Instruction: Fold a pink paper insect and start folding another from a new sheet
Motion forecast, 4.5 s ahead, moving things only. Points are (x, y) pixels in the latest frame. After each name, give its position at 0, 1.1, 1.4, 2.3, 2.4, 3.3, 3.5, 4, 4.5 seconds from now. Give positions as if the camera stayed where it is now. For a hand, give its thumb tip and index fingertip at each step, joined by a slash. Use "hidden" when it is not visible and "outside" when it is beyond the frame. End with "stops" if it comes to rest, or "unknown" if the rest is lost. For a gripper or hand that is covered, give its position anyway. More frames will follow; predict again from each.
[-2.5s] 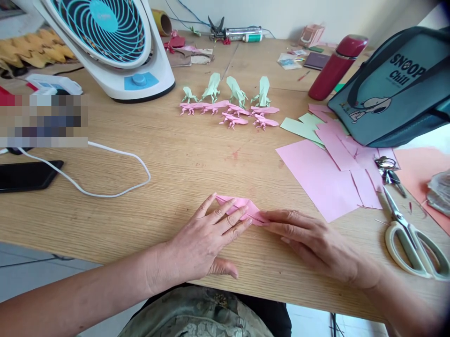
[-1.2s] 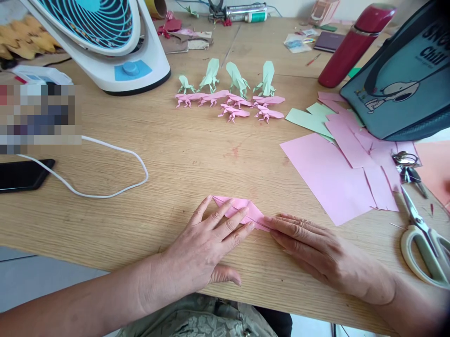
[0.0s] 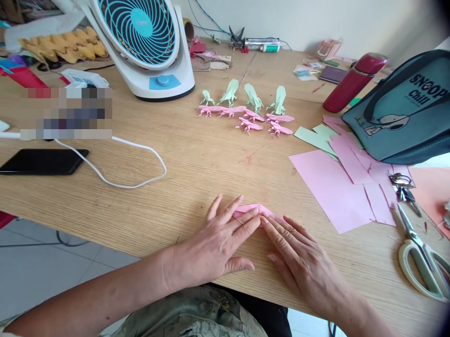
partly folded pink origami paper: (257, 212) (255, 211) (255, 212) (257, 213) (256, 212) (258, 217) (258, 222) (259, 218) (259, 221)
left hand: (256, 271)/(262, 217) (245, 252)/(257, 224) (249, 257)/(258, 223) (242, 255)/(255, 223) (247, 263)/(258, 225) (256, 282)/(263, 229) (257, 293)/(264, 237) (262, 282)/(263, 230) (259, 271)/(265, 232)
right hand: (271, 254)/(262, 222) (265, 251)/(257, 221) (266, 252)/(258, 222) (265, 252)/(258, 221) (265, 252)/(257, 220) (267, 254)/(257, 224) (266, 262)/(258, 232) (264, 258)/(259, 226) (263, 266)/(264, 233)

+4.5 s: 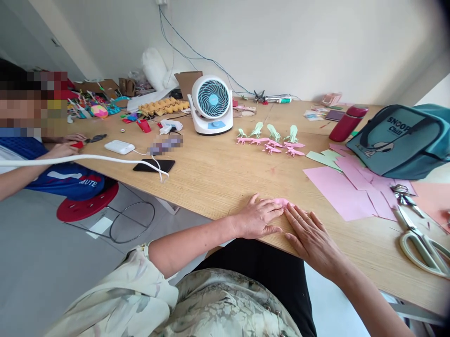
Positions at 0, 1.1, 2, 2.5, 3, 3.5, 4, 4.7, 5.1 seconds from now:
left hand: (284, 233)/(287, 212) (283, 220)/(290, 207) (285, 203)/(284, 203) (281, 201)/(280, 205) (281, 203)/(280, 206) (282, 202)/(281, 207) (282, 203)/(278, 207) (277, 199)/(276, 201) (275, 200)/(274, 202)
right hand: (286, 234)/(286, 208) (295, 225)/(294, 201) (290, 208)/(283, 211) (287, 210)/(284, 212) (285, 210)/(285, 212) (286, 209)/(285, 213) (285, 210)/(285, 212) (286, 204)/(285, 208) (285, 203)/(284, 207)

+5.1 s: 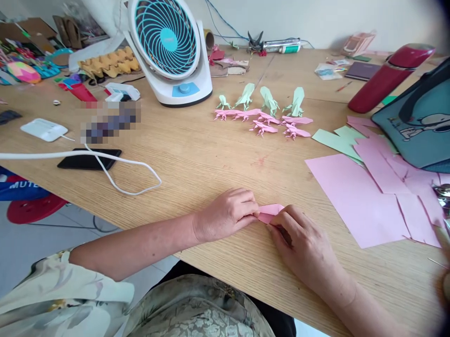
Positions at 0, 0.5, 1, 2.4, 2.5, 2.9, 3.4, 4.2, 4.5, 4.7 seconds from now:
partly folded pink origami paper: (273, 213) (272, 211) (270, 210) (267, 210) (268, 210) (268, 209) (269, 210) (265, 211) stops
left hand: (258, 217)/(257, 219) (256, 215)/(253, 218) (256, 213)/(251, 217) (249, 208)/(250, 212) (249, 207)/(250, 213) (249, 209)/(250, 214) (249, 211)/(250, 214) (249, 225)/(261, 218) (252, 230)/(261, 219) (253, 229)/(262, 219)

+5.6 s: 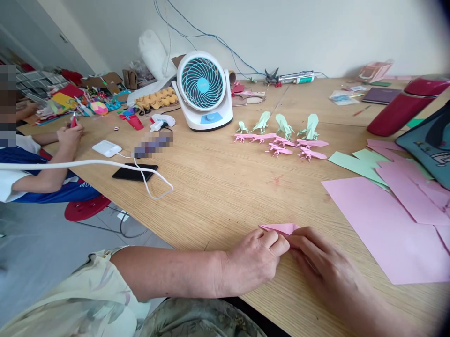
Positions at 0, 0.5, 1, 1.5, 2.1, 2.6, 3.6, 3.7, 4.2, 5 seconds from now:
partly folded pink origami paper: (287, 230) (289, 231) (288, 231) (289, 230) (289, 230) (289, 230) (290, 231) (291, 231) (295, 232) (298, 233)
left hand: (278, 255)/(277, 247) (281, 256)/(283, 243) (278, 256)/(278, 247) (276, 257)/(281, 242) (268, 249)/(279, 238) (263, 247)/(272, 234) (266, 247)/(276, 238) (273, 244)/(283, 239) (285, 248)/(300, 248) (282, 249)/(305, 244)
right hand: (298, 252)/(285, 245) (313, 266)/(288, 247) (311, 271)/(288, 247) (313, 271)/(287, 245) (311, 267)/(288, 244) (313, 266)/(284, 244) (311, 268)/(284, 243) (311, 268)/(284, 242) (324, 266)/(301, 236) (331, 273)/(305, 246)

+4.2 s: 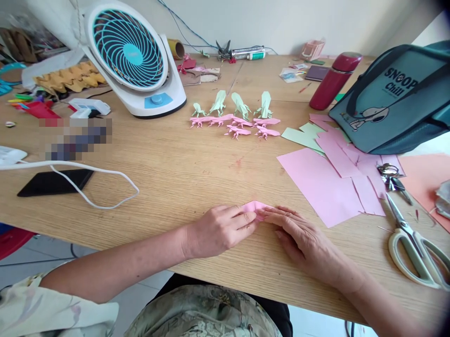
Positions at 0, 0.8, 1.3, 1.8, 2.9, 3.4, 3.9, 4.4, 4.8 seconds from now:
partly folded pink origami paper: (257, 210) (260, 209) (267, 210) (267, 230) (270, 231) (269, 227) (269, 223) (268, 225) (265, 224)
left hand: (249, 227)/(262, 223) (247, 229)/(266, 218) (264, 242)/(267, 223) (252, 219)/(261, 222) (260, 258)/(268, 224) (261, 236)/(273, 223) (263, 230)/(270, 225) (252, 233)/(267, 227) (255, 231)/(260, 229)
right hand: (282, 233)/(261, 212) (287, 236)/(266, 220) (292, 233)/(270, 220) (280, 225)/(259, 209) (281, 248)/(274, 237) (275, 242)/(267, 237) (275, 240)/(266, 233) (279, 246)/(266, 232) (277, 241)/(267, 234)

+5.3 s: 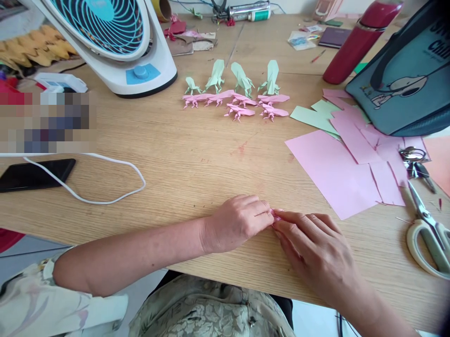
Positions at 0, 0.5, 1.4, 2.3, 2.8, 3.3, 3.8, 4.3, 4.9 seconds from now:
left hand: (275, 222)/(271, 222) (263, 218)/(264, 219) (256, 212)/(250, 215) (256, 209)/(253, 214) (251, 207)/(250, 215) (248, 207)/(249, 214) (249, 205)/(249, 213) (246, 205)/(249, 211) (252, 240)/(267, 210)
right hand: (283, 231)/(272, 226) (284, 226)/(278, 231) (283, 223)/(283, 229) (281, 219)/(283, 226) (281, 218)/(281, 225) (286, 220)/(267, 214) (287, 225)/(263, 212) (286, 225)/(264, 215) (284, 225)/(265, 218)

